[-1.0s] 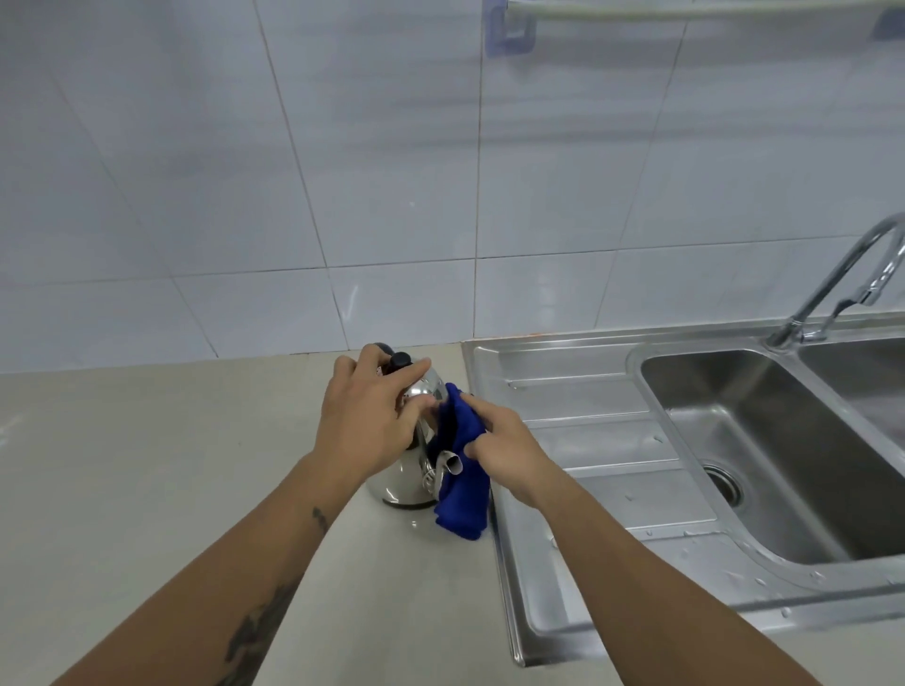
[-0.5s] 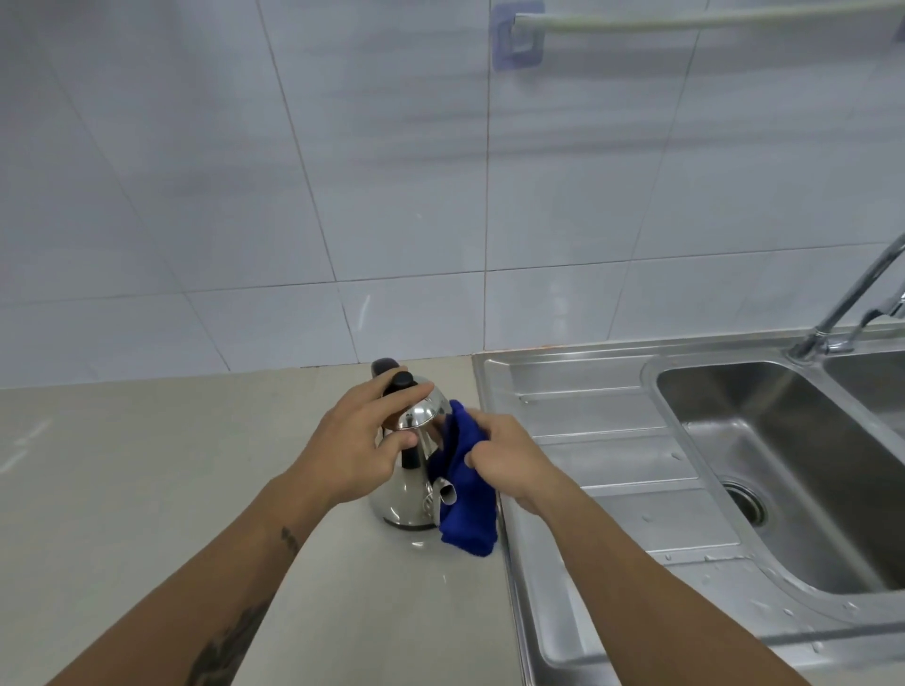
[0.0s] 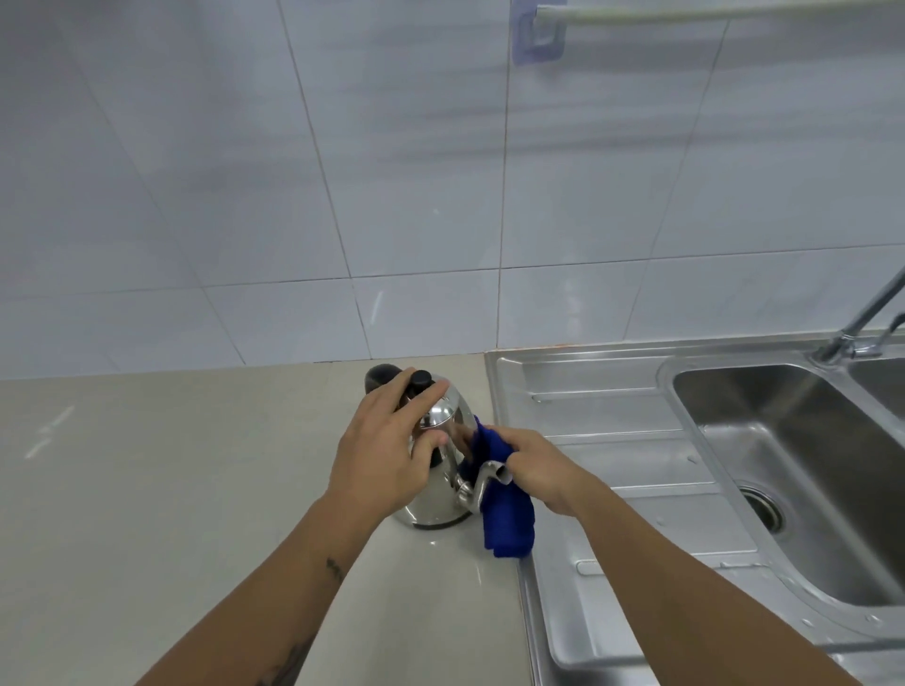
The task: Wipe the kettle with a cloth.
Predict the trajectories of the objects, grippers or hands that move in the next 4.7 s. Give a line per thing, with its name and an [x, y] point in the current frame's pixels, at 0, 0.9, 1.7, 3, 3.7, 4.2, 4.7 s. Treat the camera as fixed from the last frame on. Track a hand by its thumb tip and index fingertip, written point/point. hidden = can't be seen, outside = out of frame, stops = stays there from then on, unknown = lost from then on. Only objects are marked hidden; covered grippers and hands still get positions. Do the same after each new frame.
stainless steel gooseneck kettle: [434, 458] [456, 475] [445, 482] [450, 465] [461, 472] [453, 465] [446, 465]
blue cloth: [505, 498] [496, 502] [482, 458] [564, 518] [584, 556] [599, 558] [599, 558]
left hand: [438, 430]/[440, 383] [482, 432]/[472, 383] [443, 448]/[455, 398] [444, 457]/[447, 390] [434, 449]/[470, 399] [387, 465]/[399, 425] [369, 454]/[387, 417]
right hand: [506, 473]/[465, 454] [514, 501]/[503, 455] [490, 486]/[483, 402] [563, 516]/[554, 482] [521, 518]/[532, 484] [522, 418]/[516, 398] [520, 418]/[508, 416]

